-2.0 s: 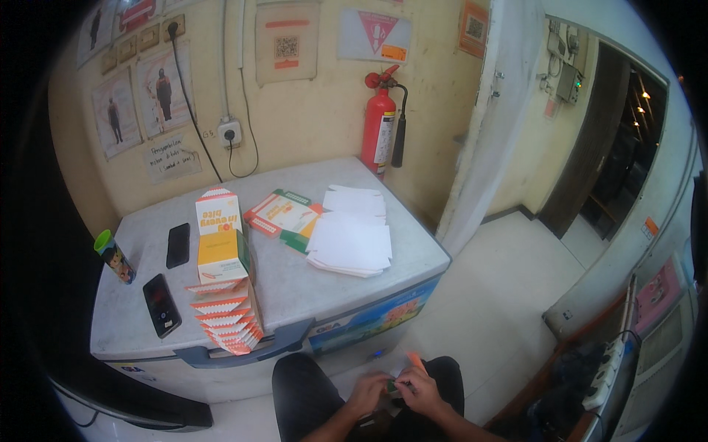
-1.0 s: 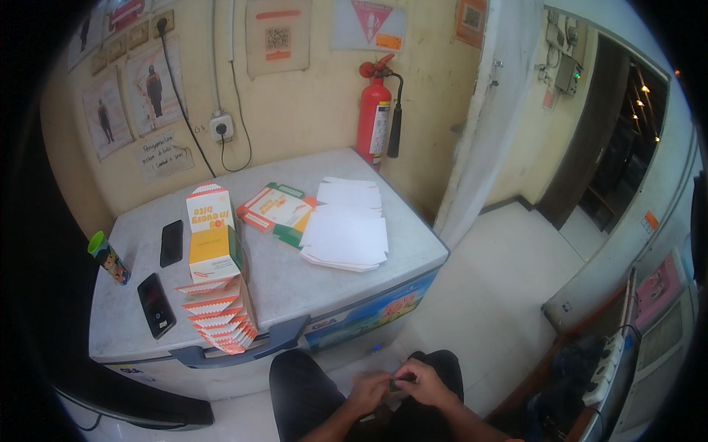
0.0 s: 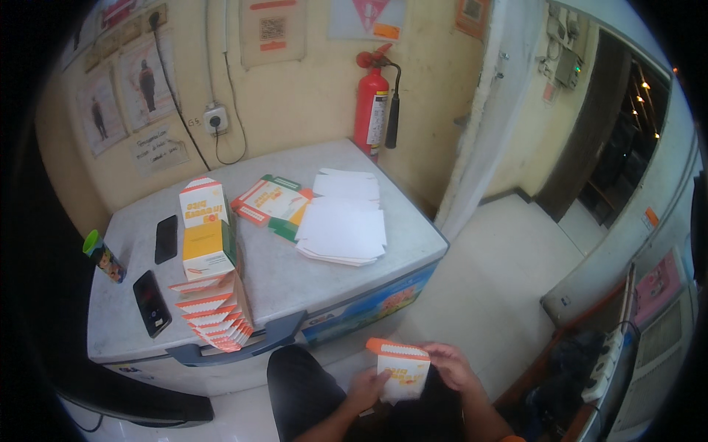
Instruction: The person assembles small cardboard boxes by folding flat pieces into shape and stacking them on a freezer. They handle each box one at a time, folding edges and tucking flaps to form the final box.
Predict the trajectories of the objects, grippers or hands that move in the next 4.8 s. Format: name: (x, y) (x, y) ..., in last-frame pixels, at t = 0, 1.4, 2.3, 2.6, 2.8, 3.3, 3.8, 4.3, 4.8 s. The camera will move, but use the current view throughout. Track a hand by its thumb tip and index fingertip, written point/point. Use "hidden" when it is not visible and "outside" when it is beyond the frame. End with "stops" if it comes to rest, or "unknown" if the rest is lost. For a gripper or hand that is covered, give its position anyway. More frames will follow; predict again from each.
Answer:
yellow, green and white cardboard box: (402, 370) (375, 377) (374, 381) (375, 374) (365, 374) (389, 382) (394, 382) (410, 365) (399, 374)
left hand: (390, 375)/(388, 371) (384, 370)/(385, 367) (384, 374)/(384, 368) (383, 374)/(381, 368) (381, 378)/(385, 366) (369, 370)/(375, 374) (384, 370)/(382, 366) (395, 378)/(395, 364) (387, 380)/(389, 363)
right hand: (429, 360)/(421, 351) (387, 379)/(391, 364) (393, 373)/(391, 367) (390, 372)/(389, 366) (383, 375)/(381, 363) (403, 365)/(398, 360) (407, 365)/(405, 364) (423, 355)/(419, 348) (412, 368)/(404, 357)

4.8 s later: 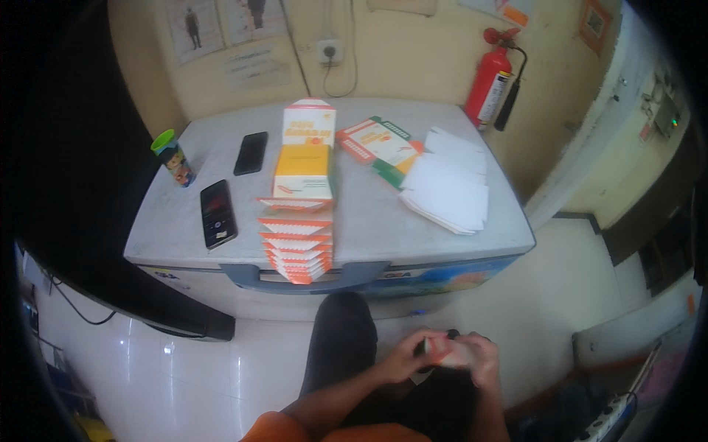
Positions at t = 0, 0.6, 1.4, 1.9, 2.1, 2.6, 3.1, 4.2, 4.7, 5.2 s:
yellow, green and white cardboard box: (447, 354) (427, 355) (403, 200) (307, 156) stops
yellow, green and white cardboard box: (448, 182) (448, 182) (448, 182) (448, 182) (448, 182) (448, 182) (443, 180) (446, 361) (463, 345) (464, 338)
left hand: (433, 355)/(441, 340) (353, 295)/(332, 248) (315, 271)/(302, 252) (319, 272)/(306, 247) (323, 272)/(307, 239) (388, 342)/(388, 326) (404, 356)/(407, 350) (432, 368)/(433, 352) (457, 355)/(453, 340) (452, 339)/(454, 340)
right hand: (460, 352)/(457, 338) (438, 353)/(444, 330) (431, 187)/(426, 172) (320, 144)/(336, 139) (307, 164)/(311, 135) (359, 176)/(356, 142) (447, 200)/(446, 186) (472, 350)/(469, 340) (465, 342)/(473, 345) (459, 332)/(475, 315)

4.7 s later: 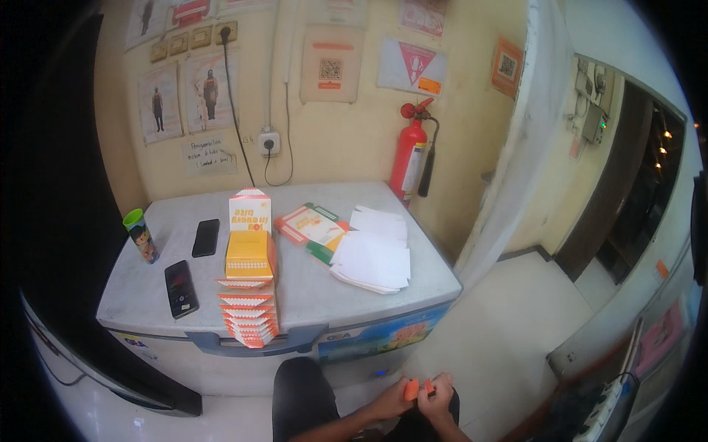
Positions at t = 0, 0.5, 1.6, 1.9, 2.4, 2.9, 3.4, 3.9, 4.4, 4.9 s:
yellow, green and white cardboard box: (418, 390) (415, 384) (385, 378) (386, 376) (383, 378) (395, 375) (396, 368) (382, 385) (389, 385) (403, 403)
left hand: (417, 400)/(410, 389) (407, 387)/(410, 388) (394, 379)/(396, 374) (395, 380)/(396, 374) (390, 385)/(392, 378) (373, 375)/(370, 373) (375, 371)/(371, 360) (375, 377)/(367, 378) (381, 380)/(388, 378) (399, 400)/(398, 402)
right hand: (420, 387)/(428, 388) (411, 379)/(422, 361) (405, 380)/(405, 375) (402, 382)/(402, 379) (394, 396)/(392, 385) (411, 377)/(415, 361) (416, 377)/(416, 371) (389, 391)/(391, 387) (395, 385)/(398, 382) (400, 405)/(402, 405)

